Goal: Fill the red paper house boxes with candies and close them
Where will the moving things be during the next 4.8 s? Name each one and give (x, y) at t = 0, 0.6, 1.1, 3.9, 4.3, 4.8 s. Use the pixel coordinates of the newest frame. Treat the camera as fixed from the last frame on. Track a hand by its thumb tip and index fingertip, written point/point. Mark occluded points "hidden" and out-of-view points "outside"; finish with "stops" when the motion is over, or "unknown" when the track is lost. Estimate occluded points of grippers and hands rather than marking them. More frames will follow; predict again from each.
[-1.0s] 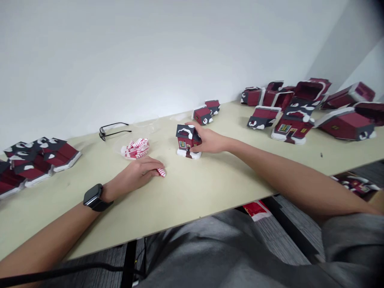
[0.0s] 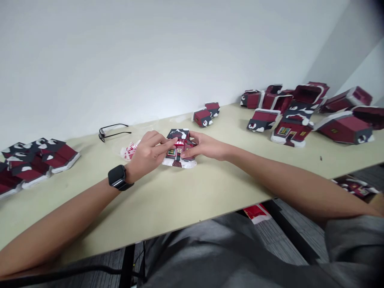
red paper house with snowy dark roof: (180, 149) (182, 148) (181, 160) hidden hidden hidden
red and white striped awning piece: (179, 142) (179, 145) (176, 159) hidden hidden hidden
red paper house with snowy dark roof: (202, 118) (202, 118) (202, 118) (198, 126) (203, 127) (209, 129)
left hand: (169, 145)/(182, 142) (176, 146)/(177, 126) (180, 164)/(180, 143) (133, 150)/(138, 149) (137, 143)/(137, 144) (140, 146)/(137, 148)
right hand: (179, 157)/(176, 140) (184, 158)/(177, 139) (177, 167)/(176, 146) (203, 129)/(205, 125) (205, 133)/(201, 123) (204, 137)/(205, 120)

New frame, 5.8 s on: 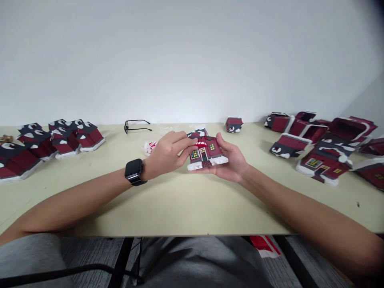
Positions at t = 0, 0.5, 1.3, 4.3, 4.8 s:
red and white striped awning piece: (200, 144) (201, 141) (193, 149) hidden hidden
red paper house with snowy dark roof: (289, 146) (289, 146) (289, 146) hidden (246, 139)
left hand: (196, 147)/(197, 145) (193, 146)/(199, 144) (197, 150)/(195, 137) (153, 148)/(155, 147) (152, 145)/(155, 146)
right hand: (214, 132)/(195, 141) (215, 132)/(195, 142) (204, 143)/(195, 141) unknown

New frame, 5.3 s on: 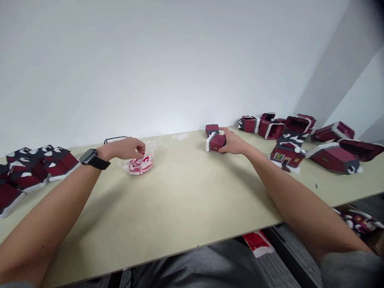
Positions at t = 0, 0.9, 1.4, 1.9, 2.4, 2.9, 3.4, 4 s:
red paper house with snowy dark roof: (217, 142) (209, 153) (196, 154) (184, 160) (183, 162) stops
red and white striped awning piece: (143, 152) (149, 146) (155, 145) (183, 154) stops
left hand: (140, 157)/(140, 157) (149, 149)/(150, 150) (157, 148)/(158, 148) (182, 154)/(187, 152) (177, 153)/(188, 156) (179, 156)/(186, 160) stops
right hand: (219, 152)/(217, 130) (200, 146)/(205, 139) (197, 160)/(198, 148) (187, 160)/(183, 156) (186, 161)/(182, 158) (186, 164)/(182, 161) (187, 162)/(183, 162) (185, 161)/(180, 158)

